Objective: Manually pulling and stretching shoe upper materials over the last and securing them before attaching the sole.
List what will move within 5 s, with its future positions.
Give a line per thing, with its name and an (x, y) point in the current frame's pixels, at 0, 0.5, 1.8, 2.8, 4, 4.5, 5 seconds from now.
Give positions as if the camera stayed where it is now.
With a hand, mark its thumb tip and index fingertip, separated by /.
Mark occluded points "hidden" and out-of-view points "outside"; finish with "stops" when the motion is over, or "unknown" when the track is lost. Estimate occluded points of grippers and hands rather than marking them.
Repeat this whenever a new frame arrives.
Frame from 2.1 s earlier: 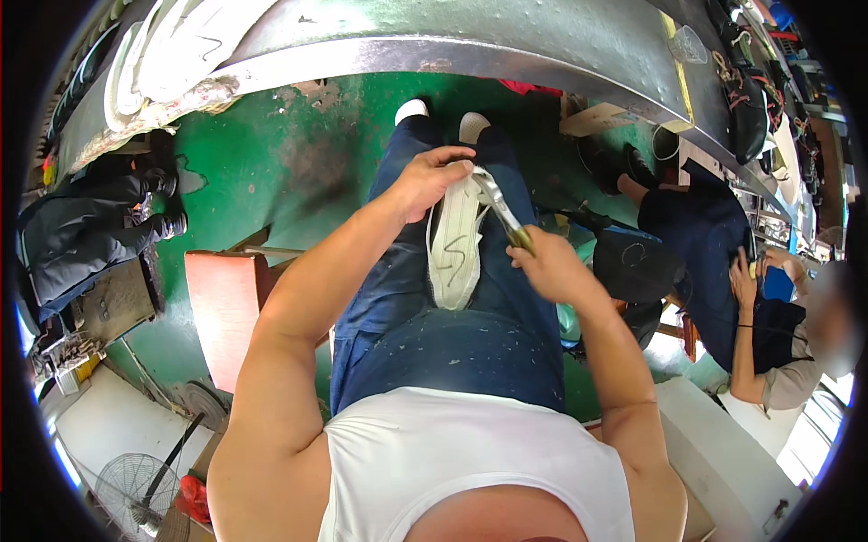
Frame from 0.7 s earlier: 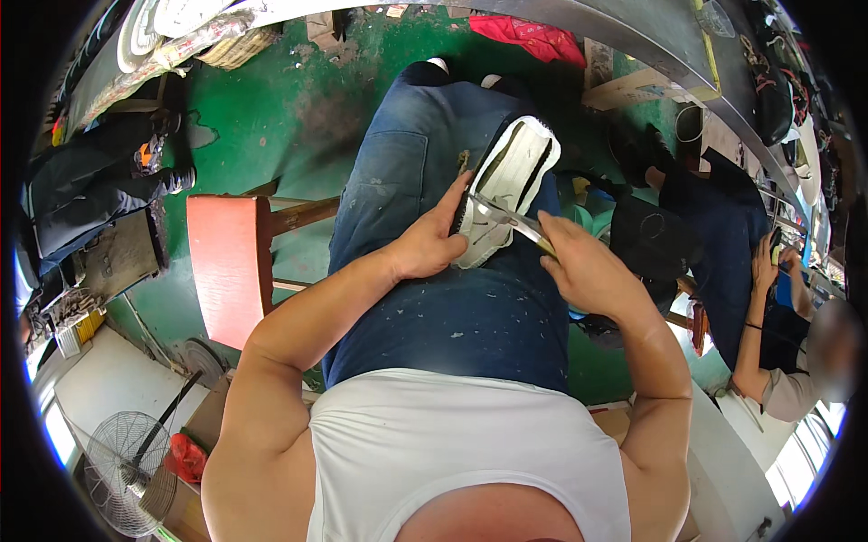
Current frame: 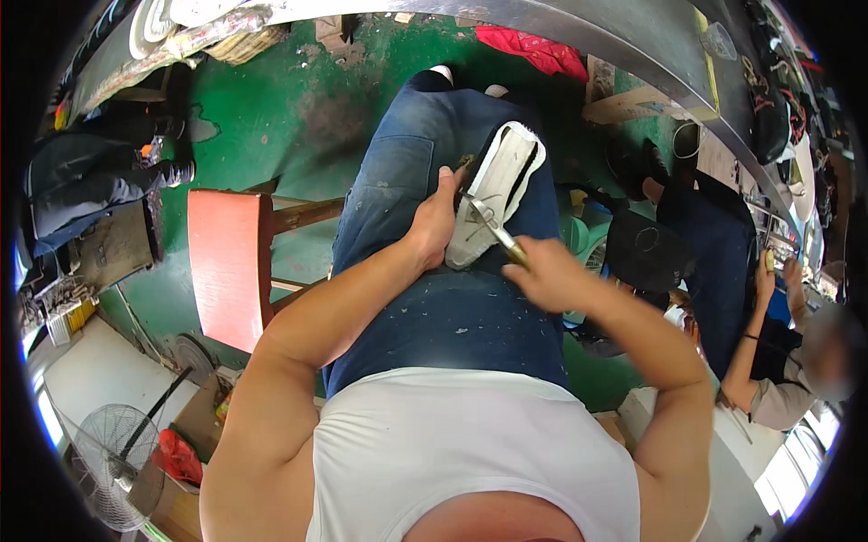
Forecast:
metal lasting pliers: (496, 230) (515, 190) (578, 202) (507, 192) (536, 162) (507, 214) (519, 244)
black lasted shoe with white insole: (494, 194) (490, 183) (518, 157) (477, 190) (478, 191) (485, 191) (497, 195)
left hand: (450, 170)/(476, 172) (466, 178)/(468, 153) (542, 149)/(530, 79) (464, 148)/(456, 143) (497, 161)/(473, 148) (501, 161)/(499, 157) (504, 199)/(483, 148)
right hand: (506, 267)/(517, 256) (530, 223)/(538, 201) (557, 226)/(557, 213) (514, 221)/(522, 224) (548, 185)/(553, 208) (523, 245)/(541, 235) (532, 271)/(536, 272)

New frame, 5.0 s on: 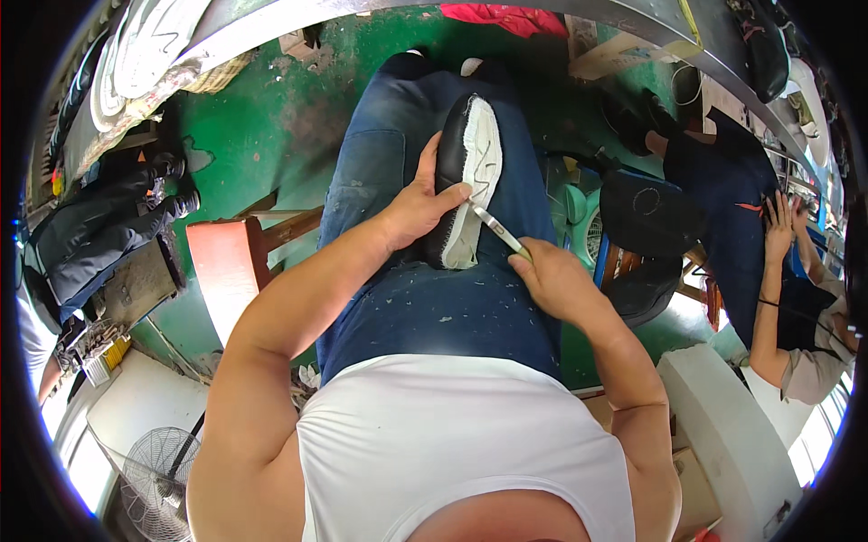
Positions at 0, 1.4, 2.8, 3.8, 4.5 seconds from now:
metal lasting pliers: (498, 229) (533, 176) hidden (533, 170) (507, 209)
black lasted shoe with white insole: (468, 180) outside hidden hidden hidden
black and olive lasted shoe with white insole: hidden hidden hidden outside (436, 195)
left hand: (472, 184)/(447, 133) outside unknown
right hand: (513, 257)/(522, 256) (543, 189)/(527, 202) (531, 153)/(524, 159) (542, 181)/(523, 189) (500, 265)/(493, 244)

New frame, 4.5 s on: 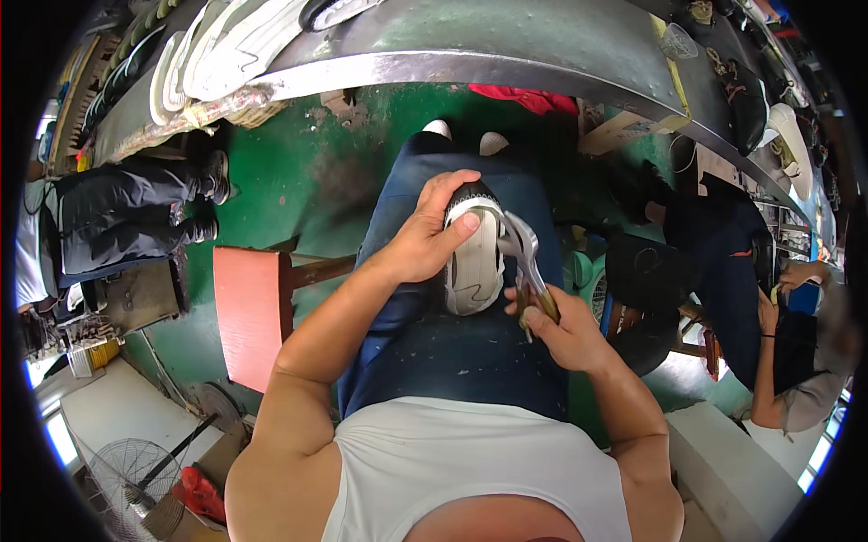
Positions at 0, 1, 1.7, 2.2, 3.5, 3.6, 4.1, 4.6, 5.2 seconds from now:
metal lasting pliers: (528, 268) (525, 212) (548, 266) (507, 313) (507, 313) (507, 313) (507, 313) (507, 313) (536, 314)
black and olive lasted shoe with white insole: (473, 249) (473, 238) (475, 215) (496, 214) (472, 210) (475, 223) (498, 209) (494, 197) (491, 241)
left hand: (473, 220)/(473, 175) (484, 178)/(488, 165) (465, 165)/(459, 125) (507, 307)/(464, 176) (462, 174)/(464, 173) (453, 180)/(482, 185) (519, 258)/(494, 162) (491, 215)/(509, 160) (476, 266)/(456, 266)
right hand: (525, 312)/(517, 295) (524, 243)/(522, 247) (553, 301)/(564, 276) (521, 195)/(501, 170) (493, 165)/(478, 166) (482, 170)/(466, 177) (501, 164)/(480, 179) (502, 165)/(482, 182) (563, 339)/(564, 314)

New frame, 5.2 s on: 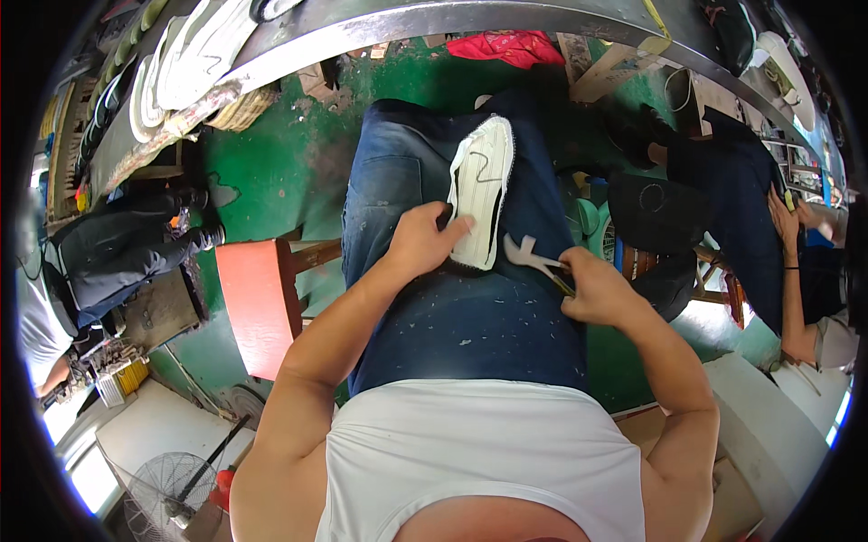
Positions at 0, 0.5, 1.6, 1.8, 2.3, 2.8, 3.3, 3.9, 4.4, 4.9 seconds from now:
metal lasting pliers: (540, 264) (532, 234) (513, 196) (504, 195) (555, 179) (516, 148) (504, 201) (559, 200) (553, 203) (502, 223)
black and olive lasted shoe with white insole: (480, 192) (490, 202) (489, 192) (488, 194) (489, 194) (490, 198) (494, 198) (473, 165) (478, 191) (488, 199)
left hand: (467, 219)/(449, 224) (460, 223)/(455, 217) (483, 193)/(460, 152) (480, 195)/(461, 151) (485, 193)/(495, 161) (484, 199)/(499, 168) (487, 207)/(454, 158) (438, 113)/(476, 121) (470, 189)/(458, 184) (463, 243)/(451, 186)
right hand: (571, 288)/(569, 260) (551, 274)/(546, 266) (514, 215)/(519, 219) (505, 216)/(514, 218) (552, 202)/(552, 222) (524, 163)/(536, 189) (514, 218)/(533, 219) (563, 208)/(545, 222) (543, 237)/(545, 227) (534, 241)/(529, 211)

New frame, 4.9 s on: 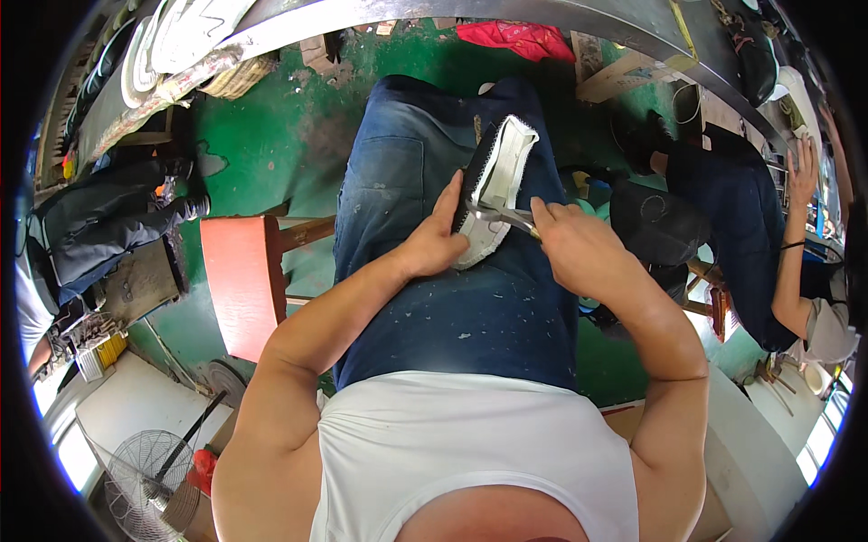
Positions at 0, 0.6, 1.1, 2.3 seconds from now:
metal lasting pliers: (509, 217) (519, 187) (551, 162) (568, 178)
black and olive lasted shoe with white insole: (494, 190) (491, 176) (496, 177) outside
left hand: (464, 232)/(457, 173) (467, 182)/(462, 153) (489, 201)/(504, 158) outside
right hand: (540, 239)/(537, 208) (536, 219)/(542, 193) (550, 207)/(555, 203) (564, 192)/(553, 193)

